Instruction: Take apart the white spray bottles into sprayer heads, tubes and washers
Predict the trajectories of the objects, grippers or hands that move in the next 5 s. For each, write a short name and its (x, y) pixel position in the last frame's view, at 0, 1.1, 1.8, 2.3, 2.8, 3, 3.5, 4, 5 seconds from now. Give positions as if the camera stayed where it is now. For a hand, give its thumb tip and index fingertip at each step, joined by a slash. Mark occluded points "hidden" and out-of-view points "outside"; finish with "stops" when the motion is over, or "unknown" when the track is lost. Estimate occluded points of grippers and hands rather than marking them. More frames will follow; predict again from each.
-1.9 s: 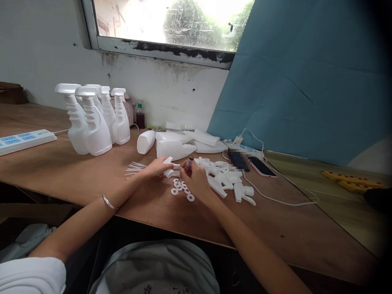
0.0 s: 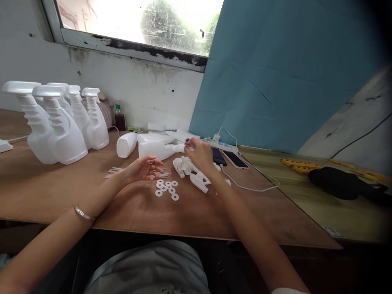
small screwdriver: (189, 145) (171, 169) (145, 214) (156, 198) (172, 180) (175, 178) (185, 188) stops
left hand: (157, 158)/(163, 165) (148, 152)/(155, 154) (147, 152)/(152, 152) (102, 130)/(103, 125) (104, 147)/(100, 145) unknown
right hand: (188, 148)/(187, 146) (177, 174)/(172, 162) (153, 215)/(146, 210) (162, 201)/(157, 194) (176, 183)/(176, 182) (178, 181)/(177, 180) (161, 190)/(159, 184) (164, 184)/(161, 183) (150, 198)/(145, 189)

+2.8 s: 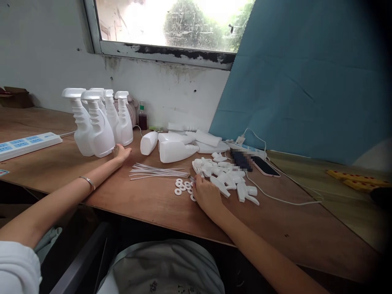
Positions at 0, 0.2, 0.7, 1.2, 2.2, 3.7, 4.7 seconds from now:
small screwdriver: (192, 180) (195, 178) (206, 189) stops
white spray bottle body: (124, 128) (124, 128) (124, 128) (126, 127) (129, 126) (185, 143) (171, 150)
white sprayer head: (122, 96) (122, 96) (122, 96) (123, 96) (126, 96) (237, 149) (222, 160)
right hand: (195, 183)/(196, 182) (197, 181)/(197, 181) (181, 188)/(178, 182) (184, 183)/(181, 182) (170, 195)/(165, 185) (228, 147)/(226, 150) (205, 163)/(210, 156)

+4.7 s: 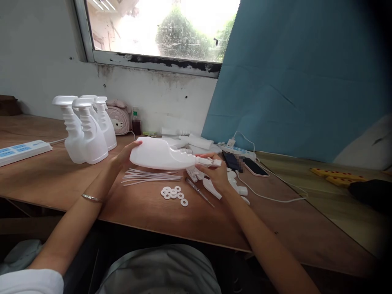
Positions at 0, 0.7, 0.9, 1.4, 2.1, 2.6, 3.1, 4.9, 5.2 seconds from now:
white spray bottle body: (158, 154) (138, 137) (145, 145) (149, 155) (157, 142) (152, 146) (149, 144) hidden (131, 131)
white sprayer head: (209, 163) (212, 160) (203, 168) (195, 176) (192, 179) (183, 186) (183, 187) (182, 186) (180, 189)
thin white tube: hidden hidden hidden hidden hidden (175, 177) (176, 175) (170, 163) (163, 159)
left hand: (142, 141)/(148, 146) (117, 131)/(125, 131) (125, 133)/(134, 133) (132, 135)/(141, 138) (137, 141)/(146, 133) (141, 140)/(142, 131) (137, 139)/(139, 132) unknown
right hand: (196, 166)/(201, 159) (202, 158)/(204, 156) (197, 163)/(195, 162) (188, 170)/(188, 165) (189, 169)/(188, 166) (179, 176)/(177, 173) (178, 177)/(177, 175) (174, 189)/(174, 183) (172, 195)/(172, 186)

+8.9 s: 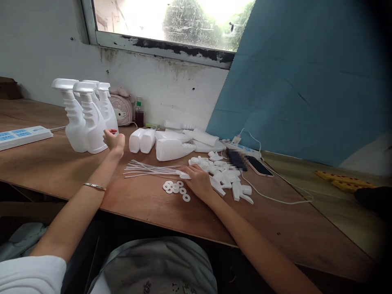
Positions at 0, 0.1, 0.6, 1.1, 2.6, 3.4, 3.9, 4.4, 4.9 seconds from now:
small screwdriver: hidden hidden hidden hidden (190, 169) (206, 162) (202, 165) stops
white sprayer head: (185, 175) (185, 173) (192, 171) (168, 151) (176, 163) (175, 166) (174, 169) (174, 172) (173, 167)
right hand: (185, 175)/(180, 172) (186, 173)/(181, 169) (181, 178)/(190, 160) (193, 174)/(192, 174) (189, 175)/(191, 177) (200, 161)/(211, 161) (197, 164)/(207, 162) stops

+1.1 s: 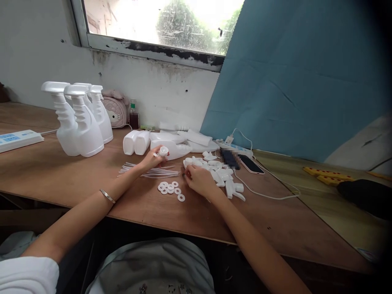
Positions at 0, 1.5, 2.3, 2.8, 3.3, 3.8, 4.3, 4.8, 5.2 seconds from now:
small screwdriver: hidden (184, 169) (199, 163) (195, 165) (192, 166) (194, 167) (197, 165) (220, 156) (217, 158)
white sprayer head: (162, 153) (170, 165) (169, 167) (169, 170) (169, 173) (167, 168) (169, 161) (197, 181) (198, 178)
left hand: (170, 160)/(169, 154) (175, 170)/(174, 168) (169, 172)/(173, 168) (167, 174)/(174, 169) (165, 173)/(175, 171) (164, 168)/(173, 165) (174, 168)/(172, 162) (198, 192)/(198, 175) (196, 187)/(194, 172)
right hand: (187, 174)/(187, 175) (183, 176)/(184, 177) (193, 162)/(203, 161) (190, 164)/(199, 162) (187, 165)/(196, 162) (190, 166)/(198, 162) (193, 163)/(203, 157) (222, 151)/(234, 151) (218, 152)/(228, 151)

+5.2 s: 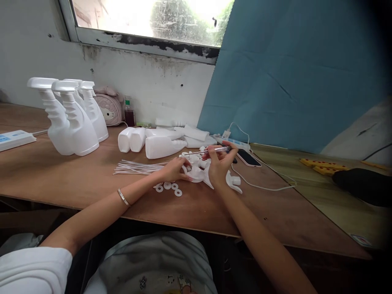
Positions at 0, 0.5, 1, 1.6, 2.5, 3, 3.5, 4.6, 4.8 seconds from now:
small screwdriver: (212, 151) (206, 155) (206, 156) (205, 157) (202, 155) (210, 148) (205, 152) (196, 155) (200, 155)
left hand: (192, 181)/(190, 167) (187, 179)/(184, 166) (187, 180)/(182, 171) (188, 183)/(186, 181) (187, 180)/(193, 177) (175, 151)/(169, 157) (174, 148)/(166, 158) (181, 155)/(171, 159) (167, 145)/(156, 149)
right hand: (212, 145)/(223, 143) (203, 151)/(216, 146) (202, 152)/(216, 147) (202, 153)/(216, 148) (199, 154)/(211, 147) (210, 143)/(219, 143) (202, 146)/(211, 148) (192, 152)/(200, 152) (195, 153)/(201, 153)

